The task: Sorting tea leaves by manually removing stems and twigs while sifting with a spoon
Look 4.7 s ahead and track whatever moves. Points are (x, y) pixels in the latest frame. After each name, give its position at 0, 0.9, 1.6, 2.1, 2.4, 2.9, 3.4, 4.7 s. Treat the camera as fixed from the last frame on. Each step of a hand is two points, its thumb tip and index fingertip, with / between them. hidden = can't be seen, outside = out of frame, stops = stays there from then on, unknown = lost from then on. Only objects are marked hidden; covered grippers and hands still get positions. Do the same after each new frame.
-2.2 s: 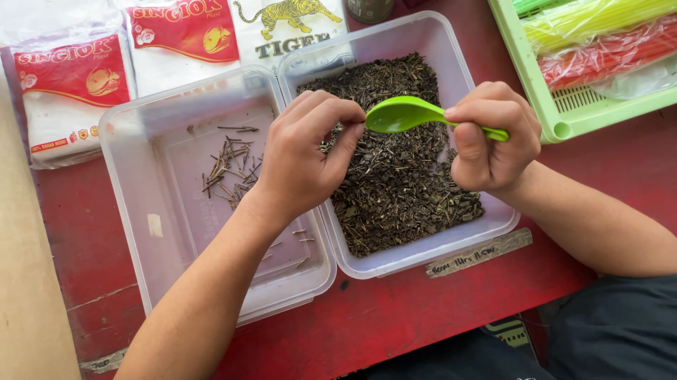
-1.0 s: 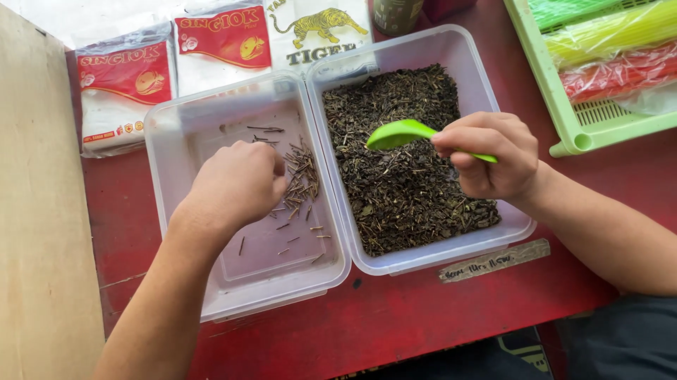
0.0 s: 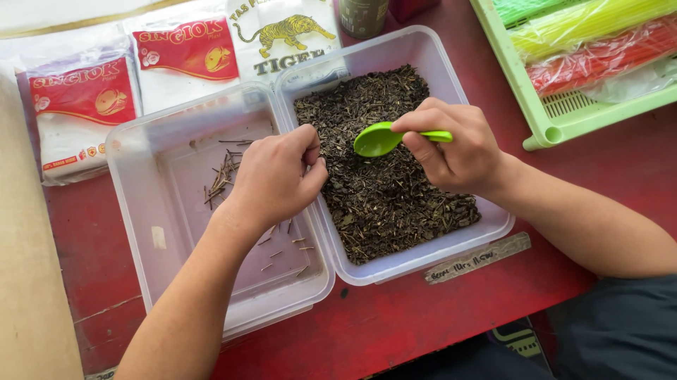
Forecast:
green plastic spoon: (389, 136) (405, 94) (392, 85) (387, 91) (392, 101) (405, 106) (406, 139) (400, 139)
left hand: (321, 164)/(307, 162) (328, 165)/(333, 134) (326, 165)/(328, 135) (325, 164)/(328, 129) (325, 165)/(326, 129) (325, 166)/(329, 130) (325, 166)/(329, 128) (329, 165)/(323, 129)
right hand: (409, 135)/(391, 126) (435, 92)/(414, 82) (402, 98)/(389, 76) (400, 100)/(387, 84) (404, 103)/(390, 91) (431, 116)/(415, 98) (428, 146)/(414, 132) (411, 116)/(402, 127)

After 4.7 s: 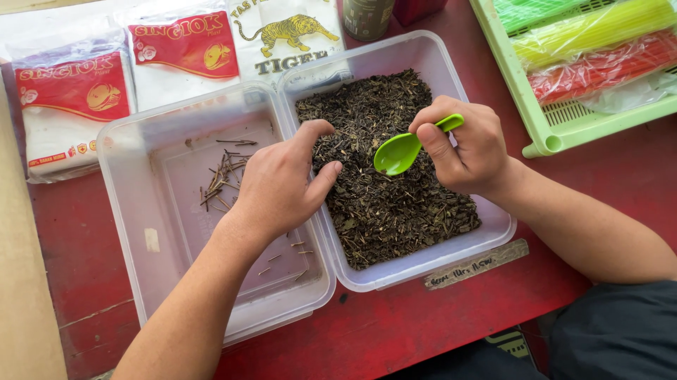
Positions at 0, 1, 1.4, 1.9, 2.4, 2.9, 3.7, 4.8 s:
green plastic spoon: (408, 145) (411, 154) (406, 168) (402, 160) (409, 155) (403, 158) (404, 154) (398, 146)
left hand: (334, 168)/(329, 132) (356, 173)/(332, 178) (356, 174)/(332, 179) (357, 174)/(332, 181) (357, 175)/(338, 179) (358, 177)/(339, 179) (356, 179)/(340, 182) (359, 178)/(345, 185)
right hand: (422, 122)/(411, 132) (427, 170)/(414, 155) (426, 172)/(409, 161) (410, 133)/(399, 140) (420, 121)/(412, 133) (413, 121)/(402, 131) (411, 119)/(412, 131) (418, 122)/(411, 126)

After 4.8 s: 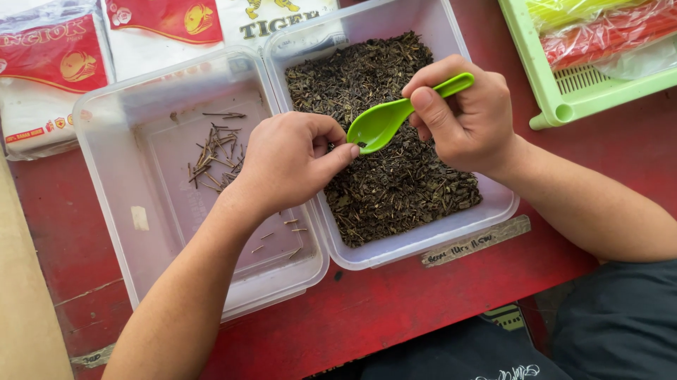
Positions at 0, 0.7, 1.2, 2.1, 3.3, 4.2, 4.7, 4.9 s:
green plastic spoon: (396, 114) (405, 104) (463, 67) (443, 144) (412, 133) (402, 126) (392, 127) (388, 126)
left hand: (355, 151)/(340, 158) (314, 148)/(310, 154) (280, 174)/(251, 197) (309, 161)/(288, 168) (317, 150)/(295, 165) (338, 149)/(311, 164) (356, 155)/(323, 164) (353, 151)/(327, 158)
right hand: (417, 86)/(410, 92) (426, 90)/(418, 87) (486, 42)/(478, 37) (433, 130)/(449, 136) (419, 115)/(425, 115) (421, 93)/(410, 109) (410, 100)/(401, 114) (409, 103)/(400, 114)

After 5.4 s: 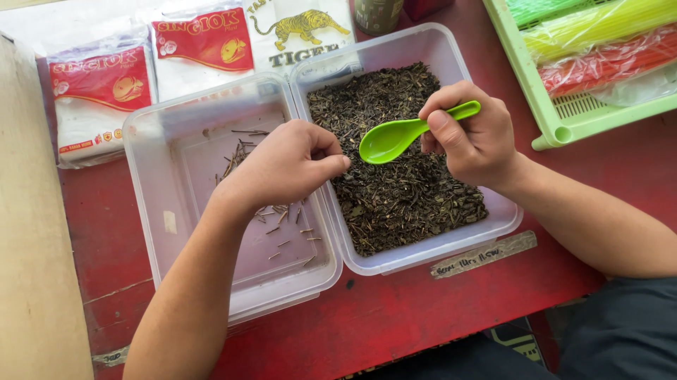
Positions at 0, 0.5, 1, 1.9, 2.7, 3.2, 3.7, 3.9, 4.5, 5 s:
green plastic spoon: (408, 131) (402, 138) (404, 131) (416, 84) (415, 83) (413, 81) (438, 134) (426, 139) (425, 139) (420, 143)
left hand: (344, 166)/(340, 178) (312, 136)/(299, 169) (273, 146)/(276, 160) (281, 133)/(274, 138) (319, 144)/(300, 126) (333, 142)/(299, 124) (348, 152)/(336, 151) (350, 153)/(337, 153) (353, 151)/(340, 152) (376, 165)/(381, 159)
right hand: (432, 108)/(422, 115) (430, 119)/(415, 124) (432, 114)/(417, 119) (435, 83)/(430, 81) (434, 80)/(429, 73) (431, 68)/(425, 71) (462, 132)/(447, 128) (442, 137)/(431, 133) (438, 103)/(431, 120) (430, 105)/(428, 119)

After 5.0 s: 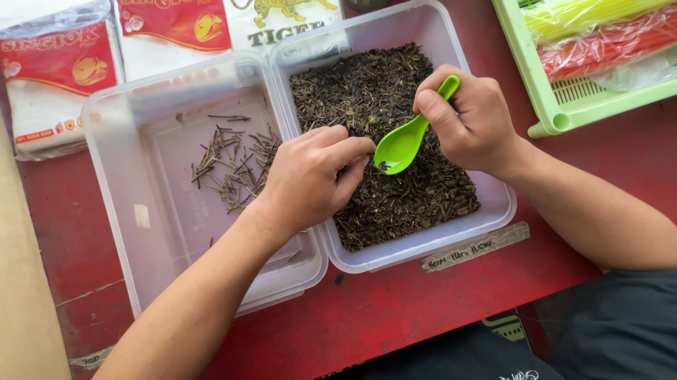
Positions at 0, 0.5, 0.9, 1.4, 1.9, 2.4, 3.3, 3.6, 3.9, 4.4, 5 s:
green plastic spoon: (411, 133) (410, 135) (405, 134) (404, 137) (403, 139) (406, 133) (410, 125) (414, 127) (417, 139) (381, 141) (410, 117)
left hand: (364, 156)/(370, 150) (362, 158)/(365, 152) (364, 161)/(364, 152) (362, 174)/(368, 160) (367, 177)/(368, 160) (369, 176)/(383, 161) (360, 141)/(359, 143) (325, 143)/(305, 156) (262, 170)/(257, 182) (318, 148)/(312, 152) (312, 135)/(316, 121)
right hand: (423, 92)/(421, 107) (418, 100)/(418, 110) (413, 94)/(414, 108) (409, 98)/(411, 111) (406, 104)/(408, 115) (416, 90)/(415, 107) (433, 147)/(427, 129) (437, 151)/(430, 131) (443, 156)/(426, 135) (416, 165)/(382, 146) (433, 132)/(415, 117)

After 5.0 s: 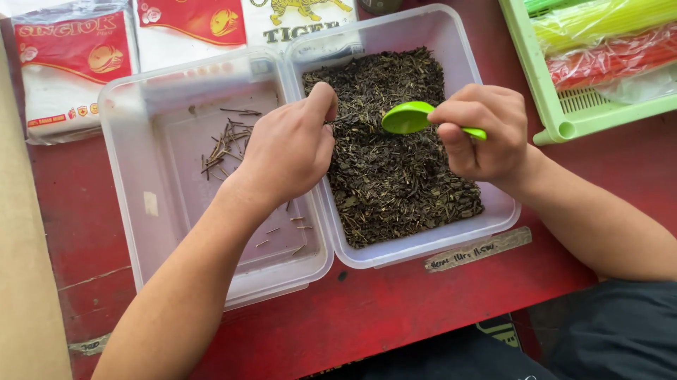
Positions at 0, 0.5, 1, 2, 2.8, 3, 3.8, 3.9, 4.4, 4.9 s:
green plastic spoon: (422, 116) (405, 115) (392, 143) (392, 126) (387, 166) (378, 170) (389, 155) (390, 155) (396, 144) (395, 148)
left hand: (324, 130)/(329, 117) (329, 122)/(332, 116) (328, 122)/(328, 114) (329, 125)/(323, 116) (312, 143)/(319, 120) (317, 141)/(325, 118) (342, 172)/(329, 132) (347, 174)/(331, 133) (357, 170)/(333, 130) (353, 170)/(334, 129)
right hand: (444, 132)/(426, 116) (416, 123)/(408, 115) (420, 153)/(397, 140) (419, 143)/(408, 129) (411, 176)/(400, 166) (398, 185)/(383, 180) (408, 159)/(402, 147) (407, 156)/(402, 146) (412, 124)/(404, 131) (411, 135)/(404, 134)

